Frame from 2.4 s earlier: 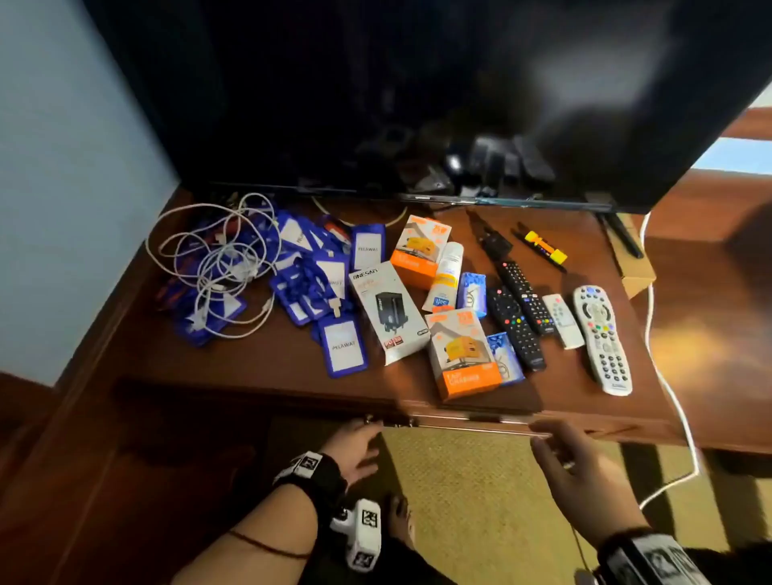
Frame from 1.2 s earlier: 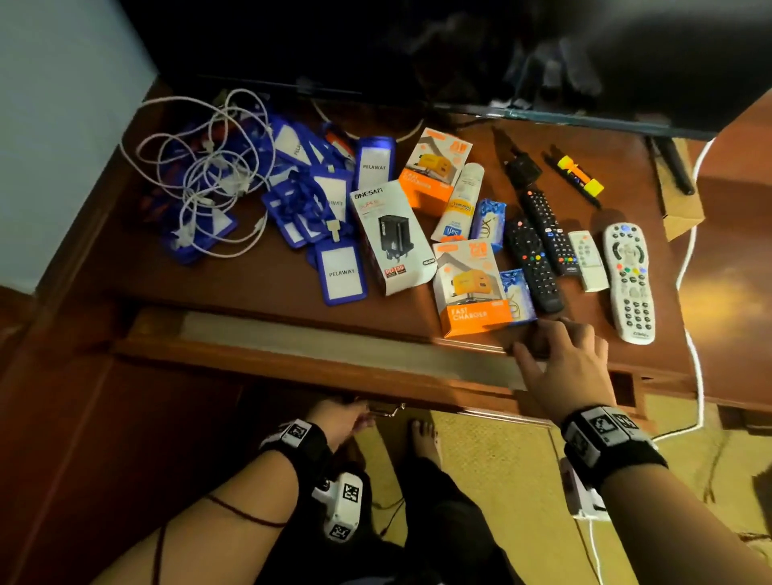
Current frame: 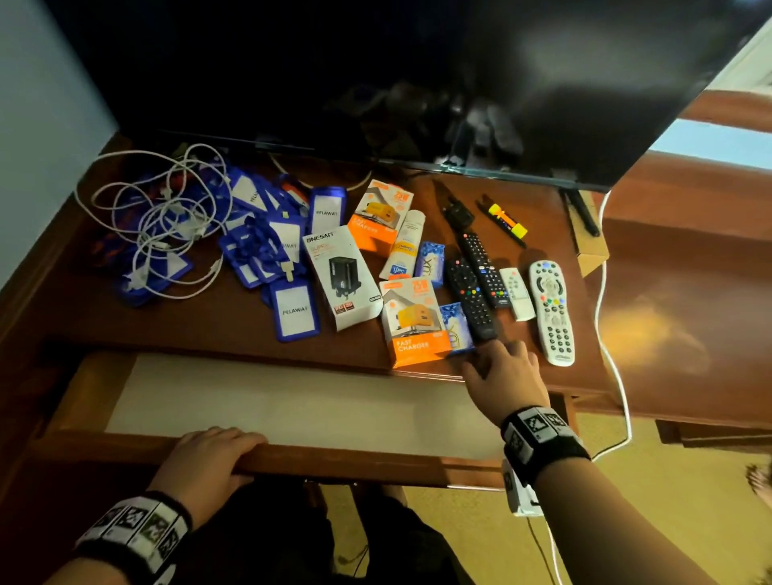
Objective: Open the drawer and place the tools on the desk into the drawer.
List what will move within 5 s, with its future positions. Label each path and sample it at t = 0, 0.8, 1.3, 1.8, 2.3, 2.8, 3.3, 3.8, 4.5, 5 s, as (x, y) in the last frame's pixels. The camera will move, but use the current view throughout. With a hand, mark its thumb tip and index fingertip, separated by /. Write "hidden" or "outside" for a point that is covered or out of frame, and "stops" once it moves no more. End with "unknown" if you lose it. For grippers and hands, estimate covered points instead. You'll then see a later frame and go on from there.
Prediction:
wooden desk drawer: (308, 425) (297, 405) stops
yellow and black hand tool: (504, 221) (498, 213) (517, 221) (564, 208) (484, 368) (470, 408) hidden hidden hidden hidden
black plug adapter: (457, 215) (457, 215) (468, 214) (445, 248) (400, 316) (382, 423) (433, 420) (450, 411) (472, 400) (474, 401)
left hand: (261, 473)/(273, 436) (405, 298)/(401, 271) (472, 222)/(461, 192) (487, 216)/(479, 196) (427, 335)/(432, 300) (391, 449)/(398, 387) (429, 432)/(425, 400) (446, 422)/(431, 416) (470, 415)/(451, 402) (471, 406)/(452, 400)
right hand: (466, 364)/(479, 357) (498, 226)/(510, 221) (513, 237)/(524, 234) (551, 226)/(559, 218) (480, 388)/(467, 368) (491, 424)/(474, 403) (488, 376)/(483, 358) (486, 422)/(479, 402) (487, 410)/(491, 389) (502, 409)/(499, 383)

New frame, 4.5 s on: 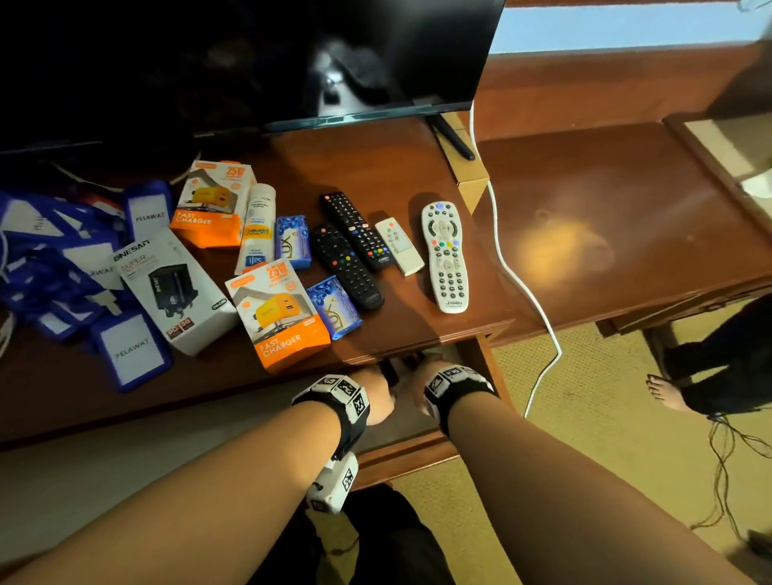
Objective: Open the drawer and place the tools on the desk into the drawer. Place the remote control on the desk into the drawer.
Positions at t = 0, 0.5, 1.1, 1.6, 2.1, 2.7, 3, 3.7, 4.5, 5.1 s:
black plug adapter: (390, 373) (391, 374) (409, 365) (415, 362) (421, 359) (424, 356) (424, 356) (424, 356) hidden hidden
large white remote control: (445, 257) (445, 257) (445, 257) (445, 257) (445, 257) (445, 257) (445, 257) (446, 253) (436, 326) (391, 393)
rectangular black remote control: (356, 230) (356, 230) (356, 230) (356, 230) (356, 230) (356, 230) (356, 230) (368, 244) (349, 152) (281, 409)
left hand: (390, 390)/(372, 382) (388, 380)/(372, 380) (407, 377)/(388, 362) (408, 391)/(397, 364) (409, 385)/(400, 368) (413, 399)/(407, 394) (410, 380)/(400, 379) (371, 206)/(321, 197) (370, 120)/(332, 111) (302, 435)/(298, 356)
right hand: (404, 379)/(408, 354) (424, 371)/(418, 343) (427, 368)/(423, 358) (440, 388)/(441, 370) (444, 385)/(440, 367) (439, 392)/(435, 392) (445, 275)/(453, 266) (425, 271)/(463, 231) (447, 380)/(441, 293) (425, 419)/(395, 363)

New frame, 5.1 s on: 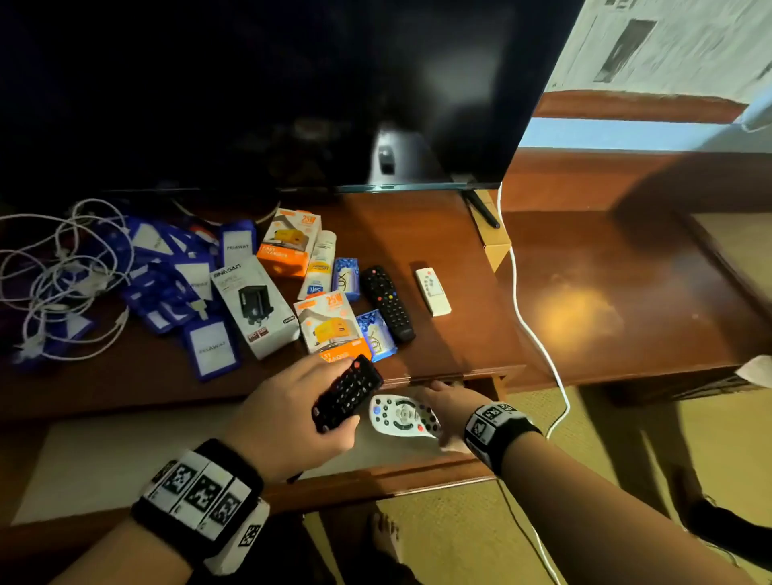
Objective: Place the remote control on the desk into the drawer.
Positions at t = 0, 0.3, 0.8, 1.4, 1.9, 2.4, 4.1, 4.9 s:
large white remote control: (413, 417) (414, 407) (425, 395) (437, 394) (428, 421) (466, 422) (475, 393) (475, 393)
rectangular black remote control: (339, 400) (333, 411) (326, 427) (355, 414) (367, 408) (375, 407) (404, 432) (452, 419)
left hand: (356, 420)/(356, 362) (348, 431)/(350, 373) (339, 443)/(340, 398) (359, 428)/(348, 405) (363, 421)/(351, 410) (366, 418)/(357, 411) (416, 406)/(398, 407) (437, 425)/(426, 426)
right hand: (442, 443)/(419, 392) (436, 414)/(435, 395) (430, 410)/(426, 405) (458, 413)/(442, 397) (406, 420)/(426, 418) (454, 417)/(468, 419) (476, 346)/(484, 345) (451, 323)/(471, 296)

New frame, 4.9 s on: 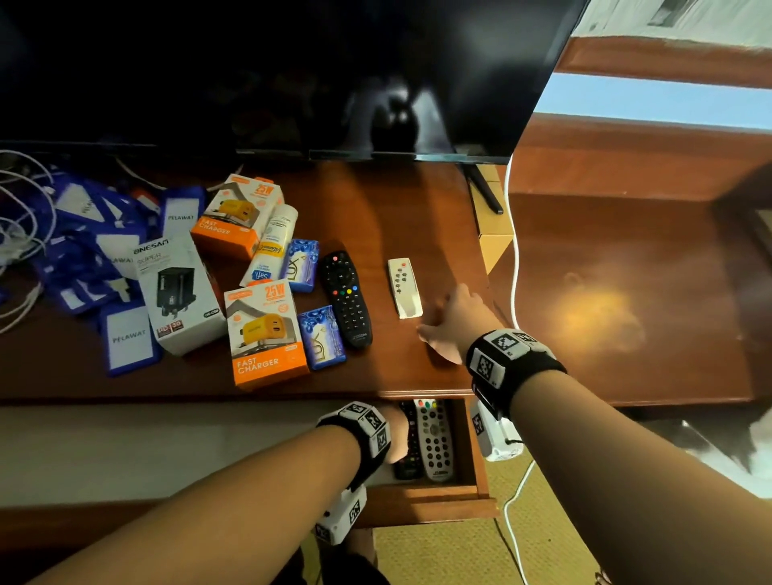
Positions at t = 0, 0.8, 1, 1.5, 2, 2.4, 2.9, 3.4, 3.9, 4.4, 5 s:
rectangular black remote control: (409, 443) (370, 443) stops
rounded black remote control: (345, 299) (351, 301) (357, 304) (353, 295) (281, 452) (295, 427) (313, 410) (330, 426) (347, 443) (362, 444) (349, 445)
small white remote control: (404, 287) (416, 312) (420, 332) (384, 427) (357, 429) (353, 425) (363, 438) (375, 454) stops
left hand: (395, 445)/(384, 443) (364, 277)/(309, 258) (378, 283)/(323, 262) (385, 296)/(341, 269) (283, 484)/(274, 431) (298, 451)/(274, 422) (301, 431)/(300, 425) (325, 457)/(330, 432) (339, 453)/(333, 447) (360, 446)/(347, 444) (267, 419)/(260, 426)
right hand: (418, 330)/(450, 297) (402, 326)/(433, 297) (406, 350)/(429, 312) (375, 453)/(390, 412) (357, 455)/(378, 419) (355, 447)/(372, 427) (364, 440)/(369, 407) (395, 406)/(384, 406) (424, 390)/(428, 365) (418, 380)/(423, 355) (326, 387)/(324, 294)

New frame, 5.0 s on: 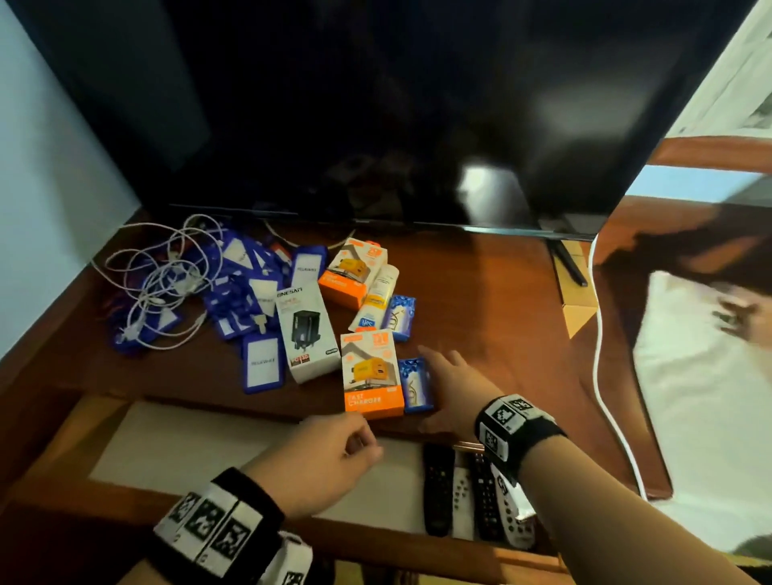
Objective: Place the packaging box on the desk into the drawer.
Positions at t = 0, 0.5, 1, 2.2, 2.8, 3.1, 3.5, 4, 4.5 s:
wooden desk drawer: (259, 458) (259, 458) (259, 458) (259, 458) (259, 458) (259, 458) (259, 458) (259, 458) (287, 498)
blue Lux soap bar: (415, 385) (448, 408) (446, 427) (390, 498) (392, 524) stops
blue Lux soap bar: (398, 317) (404, 335) hidden (355, 468) (408, 454) (414, 464) (415, 457) (409, 458) (394, 489)
left hand: (385, 448)/(377, 453) (423, 307)/(399, 278) (419, 328)/(420, 288) (348, 487)/(348, 459) (387, 477)/(383, 468) (400, 466)/(396, 462) (409, 473)/(395, 476) (389, 473)/(385, 466) (349, 432)/(351, 436)
right hand: (420, 429)/(422, 345) (435, 437)/(447, 380) (428, 463)/(444, 398) (400, 481)/(400, 463) (446, 494)/(434, 473) (460, 488)/(450, 468) (469, 465)/(460, 457) outside/(415, 515) outside/(411, 577)

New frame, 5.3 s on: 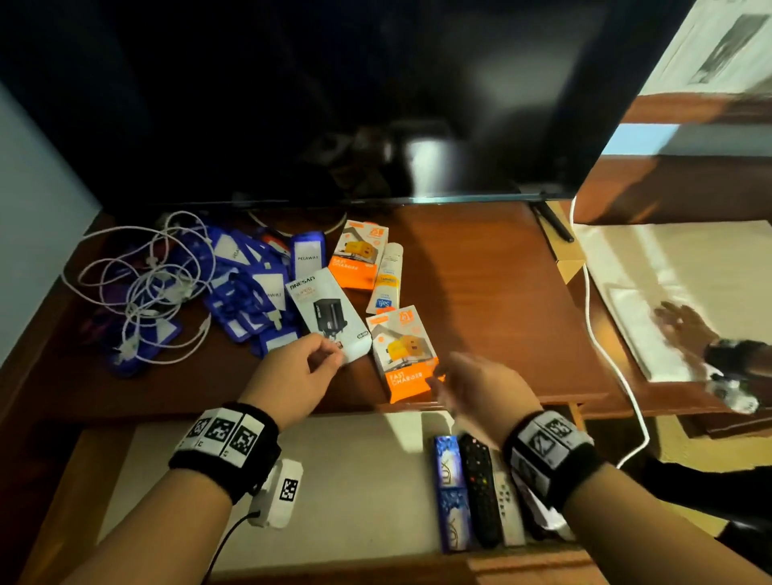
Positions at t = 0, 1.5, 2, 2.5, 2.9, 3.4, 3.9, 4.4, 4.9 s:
white and yellow tube: (386, 280) (516, 367) (441, 478) (401, 485) (401, 485) (405, 508) (423, 511) stops
orange fast charger box: (404, 352) (416, 352) (389, 415) (298, 499) (323, 488) (353, 489) (364, 488) (371, 495) (388, 502)
left hand: (339, 355)/(338, 356) (426, 402)/(418, 307) (416, 491)/(382, 350) outside/(306, 430) (325, 568)/(328, 425) (358, 556)/(359, 432) (357, 558)/(374, 435) (364, 527)/(361, 441) (384, 524)/(376, 440)
right hand: (430, 385)/(435, 381) (521, 391)/(527, 364) (448, 490)/(443, 460) (408, 485)/(406, 452) (416, 487)/(415, 447) (418, 471)/(404, 451) (422, 492)/(402, 484) (414, 488)/(395, 471) (356, 325)/(371, 285)

